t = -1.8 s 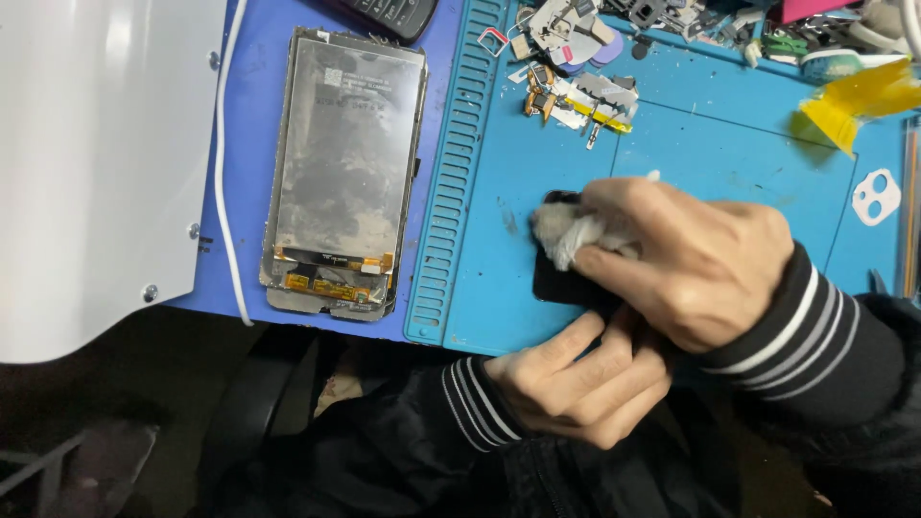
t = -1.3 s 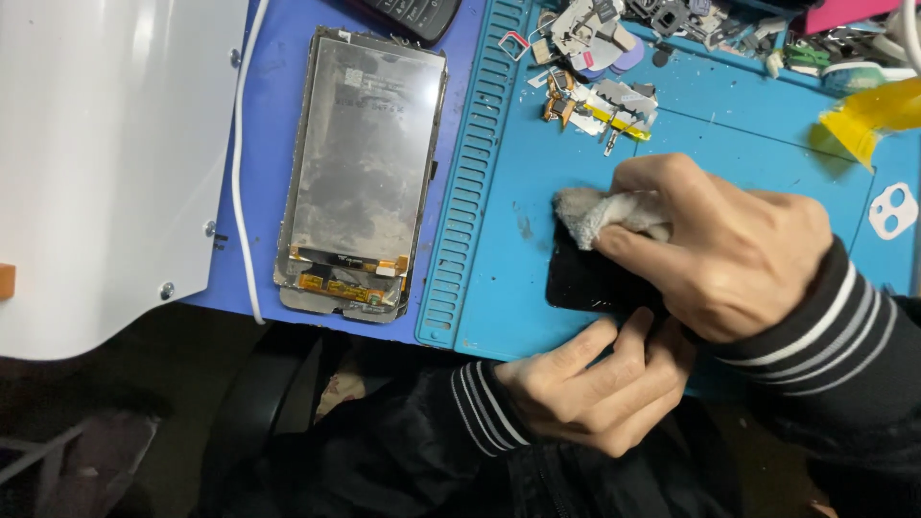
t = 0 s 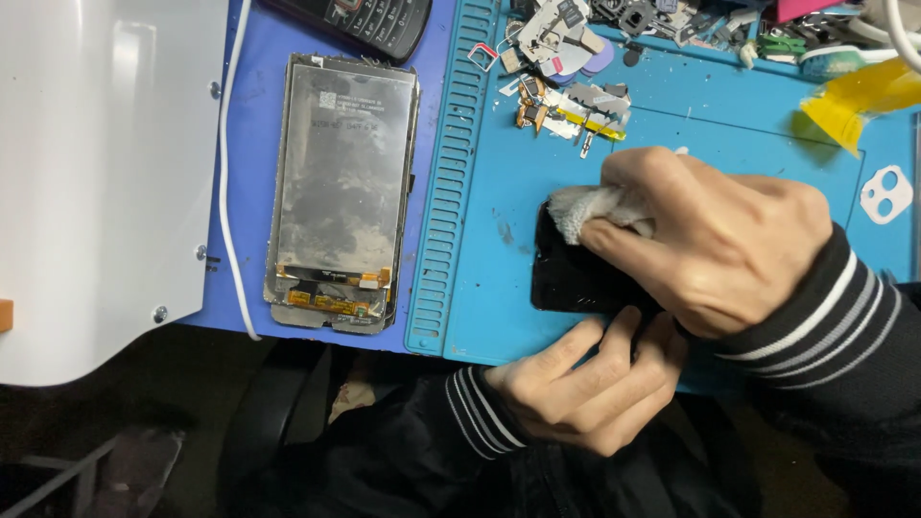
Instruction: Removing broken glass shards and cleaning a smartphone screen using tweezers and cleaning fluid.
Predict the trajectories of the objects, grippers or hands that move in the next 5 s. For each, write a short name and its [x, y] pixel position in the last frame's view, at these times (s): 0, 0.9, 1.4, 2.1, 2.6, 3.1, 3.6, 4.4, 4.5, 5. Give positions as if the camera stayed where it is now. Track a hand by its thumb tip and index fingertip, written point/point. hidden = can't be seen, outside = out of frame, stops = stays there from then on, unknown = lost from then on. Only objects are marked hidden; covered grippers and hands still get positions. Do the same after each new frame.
crumpled white cleaning cloth: [594, 211] [620, 216] [586, 255] [651, 285] [595, 274] [703, 287] [652, 321] [717, 334] [771, 290] [753, 343]
black smartphone with cracked screen: [638, 266] [643, 266] [647, 267] [657, 260] [656, 264] [656, 256] [674, 269] [679, 261] [670, 261] [670, 266]
left hand: [668, 349]/[672, 321] [665, 349]/[674, 323] [666, 364]/[647, 371] [627, 425]/[641, 413] [597, 381]/[535, 275] [528, 280]/[548, 267] [546, 286]/[570, 273] [547, 290]/[577, 272] [552, 297]/[573, 274] [565, 313]/[573, 278]
right hand: [610, 227]/[601, 214] [646, 225]/[633, 211] [602, 265]/[587, 250] [695, 292]/[650, 282] [623, 287]/[592, 269] [737, 307]/[704, 282] [663, 346]/[660, 323] [747, 363]/[721, 339] [810, 313]/[784, 292] [781, 375]/[762, 348]

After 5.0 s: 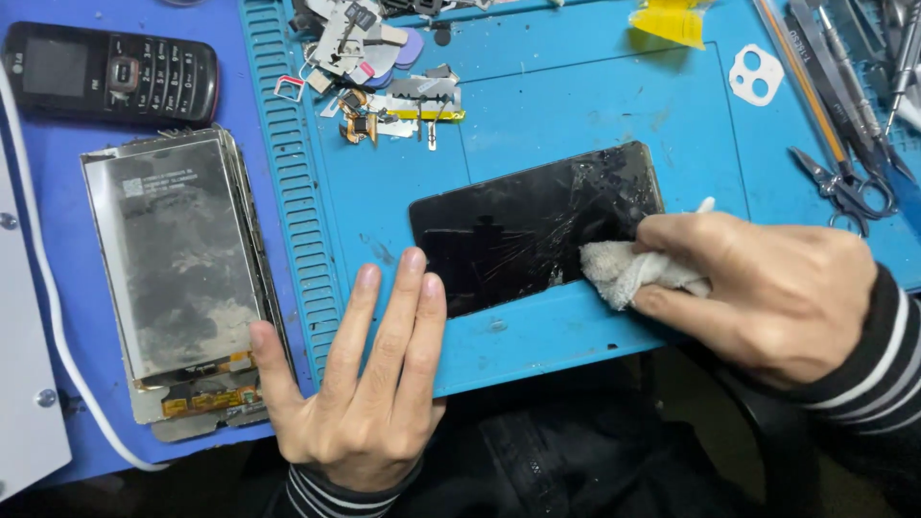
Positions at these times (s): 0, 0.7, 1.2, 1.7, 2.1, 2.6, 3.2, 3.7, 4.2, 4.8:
crumpled white cleaning cloth: [633, 272] [592, 259] [653, 229] [646, 224] [613, 218] [614, 222] [638, 225] [623, 274] [607, 277] [627, 285]
left hand: [443, 312]/[436, 277] [438, 310]/[439, 276] [428, 307]/[438, 278] [428, 304]/[436, 282] [426, 304]/[434, 278] [425, 303]/[435, 279] [429, 305]/[437, 279] [433, 302]/[437, 281] [441, 305]/[436, 277] [452, 314]/[440, 279]
right hand: [668, 292]/[642, 274] [628, 260]/[576, 249] [691, 260]/[654, 238] [654, 250]/[675, 177] [641, 225]/[613, 220] [658, 240]/[611, 232] [709, 249]/[637, 241] [663, 292]/[621, 277] [636, 283]/[605, 271] [645, 304]/[643, 270]

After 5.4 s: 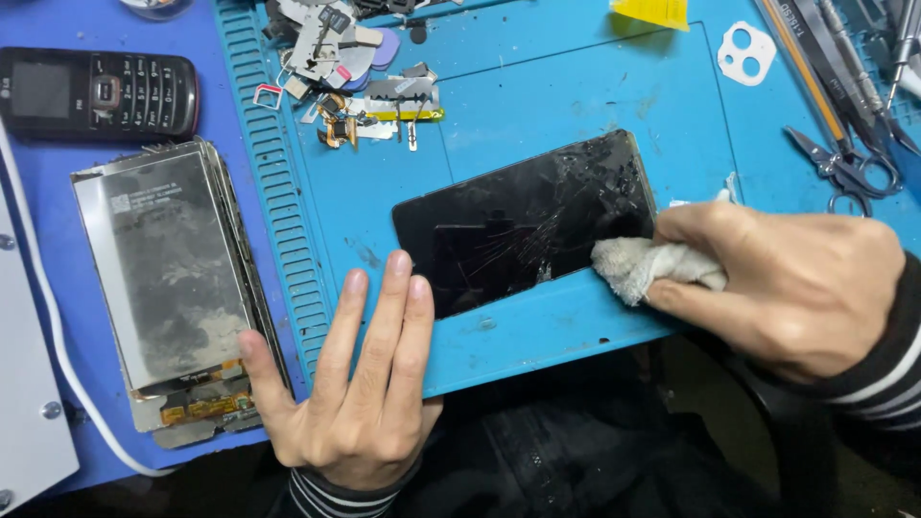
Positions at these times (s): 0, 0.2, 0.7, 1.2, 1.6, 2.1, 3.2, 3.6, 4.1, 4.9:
crumpled white cleaning cloth: [648, 268] [624, 242] [668, 238] [641, 236] [653, 273] [671, 326] [688, 232] [637, 275] [642, 259] [688, 255]
left hand: [442, 309]/[425, 280] [447, 309]/[426, 281] [440, 312]/[429, 285] [445, 317]/[430, 287] [441, 313]/[435, 292] [445, 318]/[437, 295] [542, 345]/[558, 305] [546, 303]/[567, 275] stops
right hand: [680, 283]/[655, 263] [649, 262]/[636, 240] [695, 238]/[638, 216] [661, 250]/[635, 226] [667, 282]/[629, 253] [709, 331]/[653, 344] [708, 242]/[689, 223] [648, 293]/[651, 262] [658, 278]/[647, 250] [701, 283]/[694, 256]

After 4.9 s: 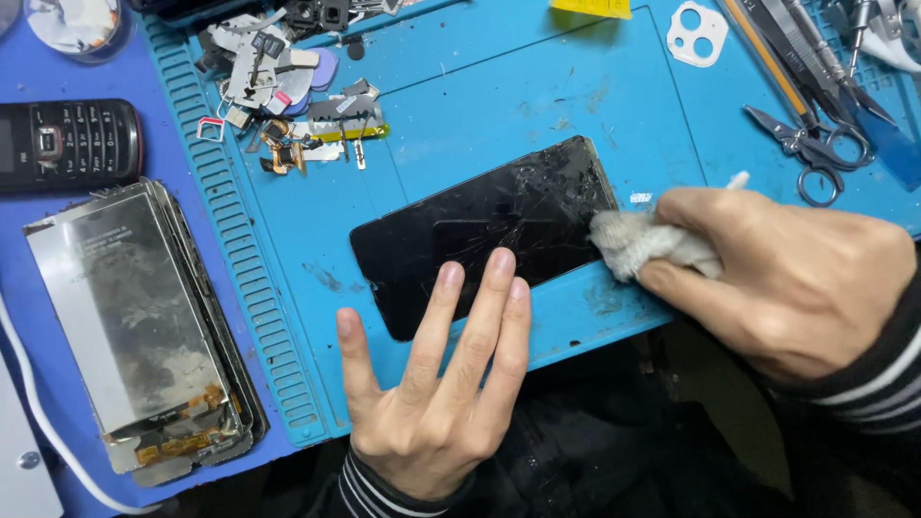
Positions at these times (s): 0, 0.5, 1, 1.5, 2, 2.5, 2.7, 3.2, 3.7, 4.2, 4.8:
crumpled white cleaning cloth: [648, 243] [654, 239] [688, 238] [623, 201] [613, 182] [637, 219] [668, 235] [622, 190] [628, 196] [618, 165] [649, 224]
black smartphone with cracked screen: [482, 239] [479, 241] [490, 243] [487, 244] [486, 247] [489, 250] [487, 254] [491, 259] stops
left hand: [508, 302]/[522, 280] [502, 303]/[517, 283] [506, 305]/[522, 285] [504, 304]/[519, 284] [504, 312]/[517, 291] [506, 310]/[521, 295] [506, 314]/[519, 297] [508, 316]/[521, 303] [508, 321]/[522, 305] [507, 323]/[520, 304] [506, 314]/[522, 303]
right hand: [663, 270]/[653, 244] [679, 268]/[652, 232] [718, 289]/[681, 245] [656, 220]/[618, 184] [626, 196]/[614, 167] [659, 241]/[631, 203] [747, 292]/[655, 228] [649, 210]/[622, 178] [641, 216]/[624, 182] [637, 177]/[623, 156] [674, 262]/[648, 226]

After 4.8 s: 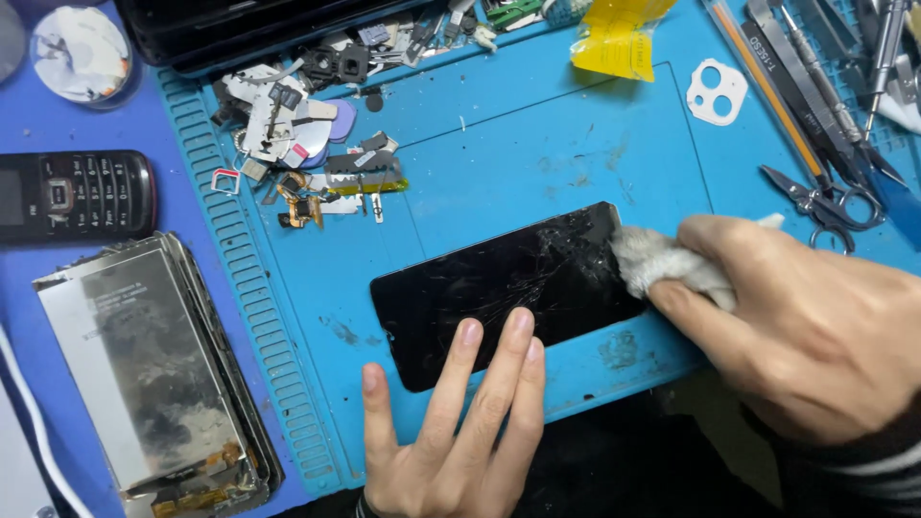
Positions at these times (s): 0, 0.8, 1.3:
crumpled white cleaning cloth: [666, 263] [657, 247] [694, 285]
right hand: [692, 303]/[665, 265] [671, 277]/[660, 247] [768, 371]/[690, 296]

